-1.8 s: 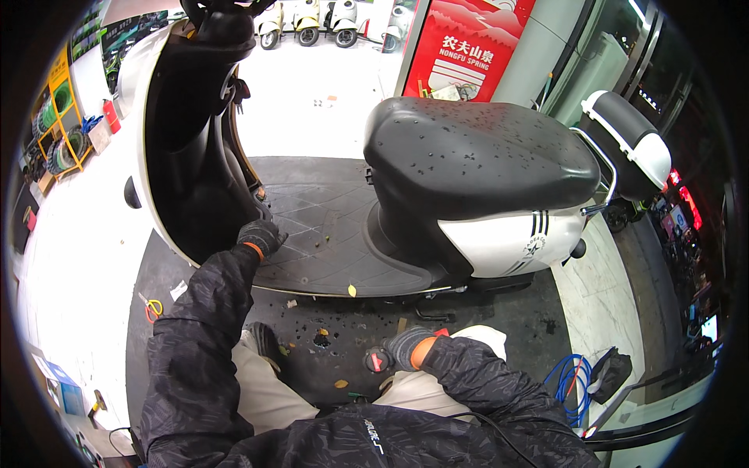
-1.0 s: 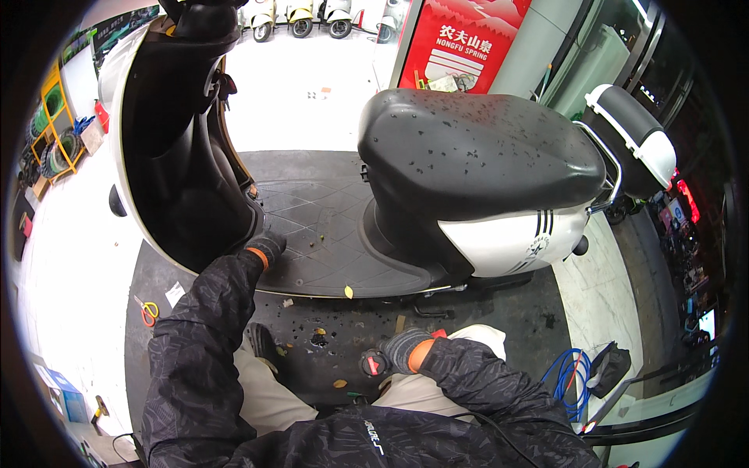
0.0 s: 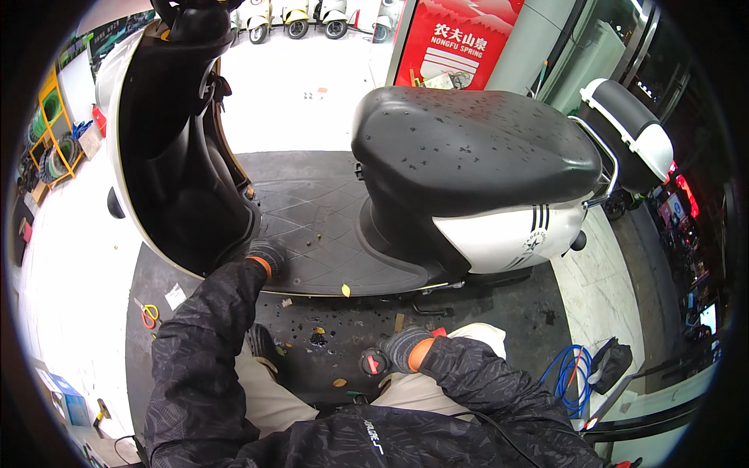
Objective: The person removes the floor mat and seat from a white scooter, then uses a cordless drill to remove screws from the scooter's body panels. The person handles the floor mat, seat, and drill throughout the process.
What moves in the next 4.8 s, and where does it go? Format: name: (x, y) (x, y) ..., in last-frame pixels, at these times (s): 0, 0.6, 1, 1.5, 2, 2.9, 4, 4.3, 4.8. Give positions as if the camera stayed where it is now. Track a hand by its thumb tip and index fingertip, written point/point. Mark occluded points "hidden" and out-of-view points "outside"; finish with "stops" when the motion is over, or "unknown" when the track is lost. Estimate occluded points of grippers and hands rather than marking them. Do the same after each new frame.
black rubber floor mat: (318, 238) (318, 238) (318, 238) (318, 238) (318, 238) (318, 238) (309, 234) (310, 231) (312, 221)
red and black cordless drill: (380, 360) (388, 360) (419, 354) (379, 352) (368, 368) (335, 368) (353, 357) stops
left hand: (278, 252)/(276, 252) (143, 207)/(161, 215) (126, 341)/(130, 340) (192, 329)/(190, 331) (212, 338)/(205, 340) (295, 334)/(295, 316) (280, 278)/(268, 283) (281, 269)/(268, 278) (254, 235)/(254, 245)
right hand: (393, 363)/(392, 358) (394, 362)/(400, 358) (421, 364)/(427, 353) (371, 368)/(369, 353) (363, 374)/(370, 362) (320, 374)/(320, 362) (372, 304)/(382, 278) (375, 281)/(378, 263) (378, 261)/(376, 255)

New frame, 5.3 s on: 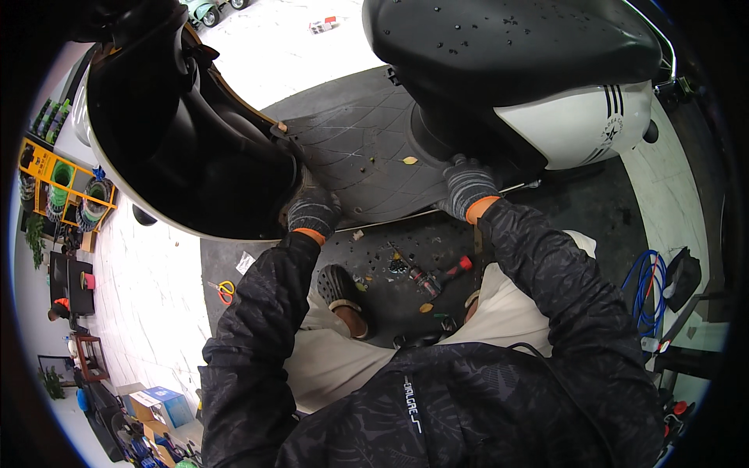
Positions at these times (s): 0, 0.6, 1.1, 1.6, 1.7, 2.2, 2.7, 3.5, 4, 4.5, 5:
black rubber floor mat: (360, 164) (359, 157) (349, 146) (351, 127) (351, 130) (347, 121) (347, 124) (340, 125) (345, 129) (344, 130) (339, 133)
left hand: (333, 196)/(323, 200) (317, 193)/(298, 170) (289, 169)/(288, 163) (286, 144)/(293, 145) (293, 147)/(300, 149) (285, 137)/(288, 135) (273, 131)/(272, 125) (290, 149)/(293, 147) (287, 142)/(291, 136) (278, 143)/(285, 140) (286, 155)/(287, 160)
right hand: (444, 204)/(451, 171) (430, 198)/(454, 161) (417, 183)/(445, 162) (401, 174)/(428, 159) (404, 181)/(430, 161) (407, 167)/(428, 133) (426, 159)/(422, 130) (435, 171)/(417, 148) (432, 158)/(419, 130) (430, 158)/(413, 134) (428, 160)/(412, 136)

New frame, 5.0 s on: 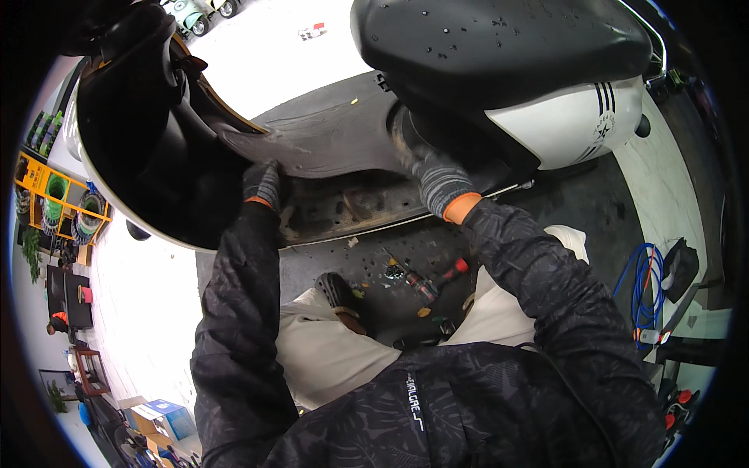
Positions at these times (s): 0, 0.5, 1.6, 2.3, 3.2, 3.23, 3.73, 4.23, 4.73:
black rubber floor mat: (330, 140) (344, 161) (368, 164) (369, 170) stops
left hand: (278, 164)/(279, 169) (289, 175)/(291, 183) (364, 241)/(385, 210) (373, 247)/(354, 196) (372, 248)/(356, 200) (371, 248)/(355, 199) (371, 249)/(355, 196) (372, 246)/(362, 211) (354, 211)/(353, 201)
right hand: (420, 165)/(403, 141) (425, 219)/(404, 203) (416, 203)/(430, 187) (416, 206)/(432, 190) (416, 210)/(436, 186) (416, 210)/(436, 186) (416, 207)/(432, 196) (418, 213)/(434, 191) (416, 212)/(435, 188)

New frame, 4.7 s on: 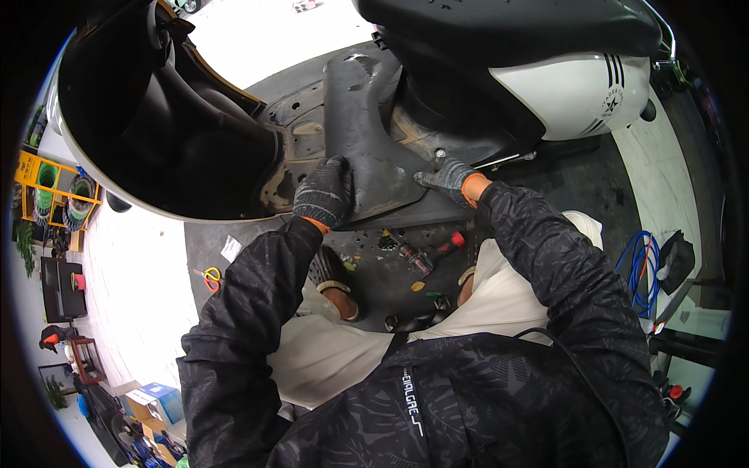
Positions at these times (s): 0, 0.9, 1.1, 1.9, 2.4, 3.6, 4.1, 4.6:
black rubber floor mat: (363, 140) (360, 137) (360, 136) (363, 134) (361, 145) (472, 190) (605, 207) (666, 238)
left hand: (346, 176)/(345, 166) (356, 173)/(351, 174) (361, 179)/(356, 179) (362, 176)/(361, 172) (356, 181)/(351, 175) (381, 157)/(387, 165) (477, 247)/(471, 227) (445, 233)/(434, 217)
right hand: (412, 180)/(431, 156) (417, 181)/(430, 164) (417, 183)/(436, 165) (422, 182)/(438, 166) (418, 190)/(436, 171) (559, 186)/(553, 169) (685, 201)/(677, 186) (690, 232)/(690, 227)

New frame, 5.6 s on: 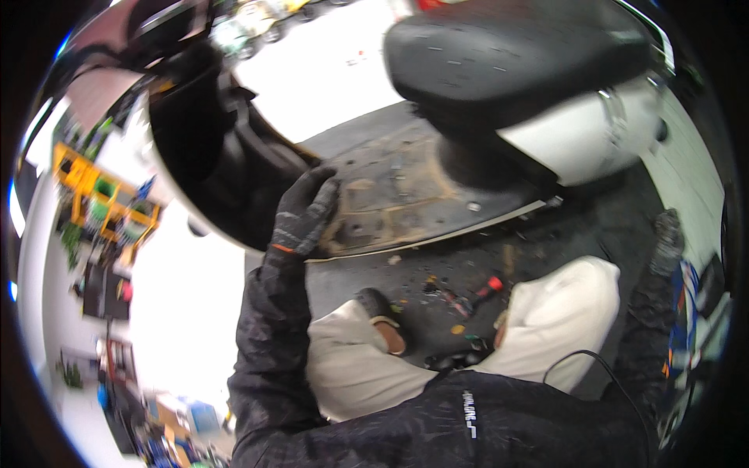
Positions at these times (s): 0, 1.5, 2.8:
left hand: (327, 189)/(326, 174) (70, 64)/(67, 73) unknown
right hand: (621, 222)/(622, 219) (441, 247)/(448, 236) (458, 253)/(462, 243)

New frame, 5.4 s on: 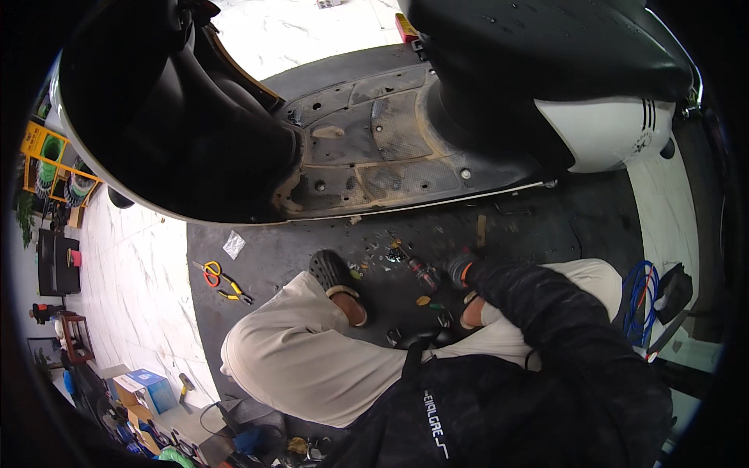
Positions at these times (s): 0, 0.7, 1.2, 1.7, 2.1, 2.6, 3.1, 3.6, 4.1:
red and black cordless drill: (435, 274) (428, 277) (468, 145) (416, 99) (407, 99) (396, 76) (391, 80) (388, 77) (388, 85)
right hand: (455, 282)/(446, 269) (428, 284)/(428, 270) (461, 175)/(464, 156) (412, 130)/(430, 130) (409, 126)/(431, 126) (376, 100)/(386, 94) (375, 103)/(387, 102) (379, 105)/(387, 103) (384, 110)/(392, 103)

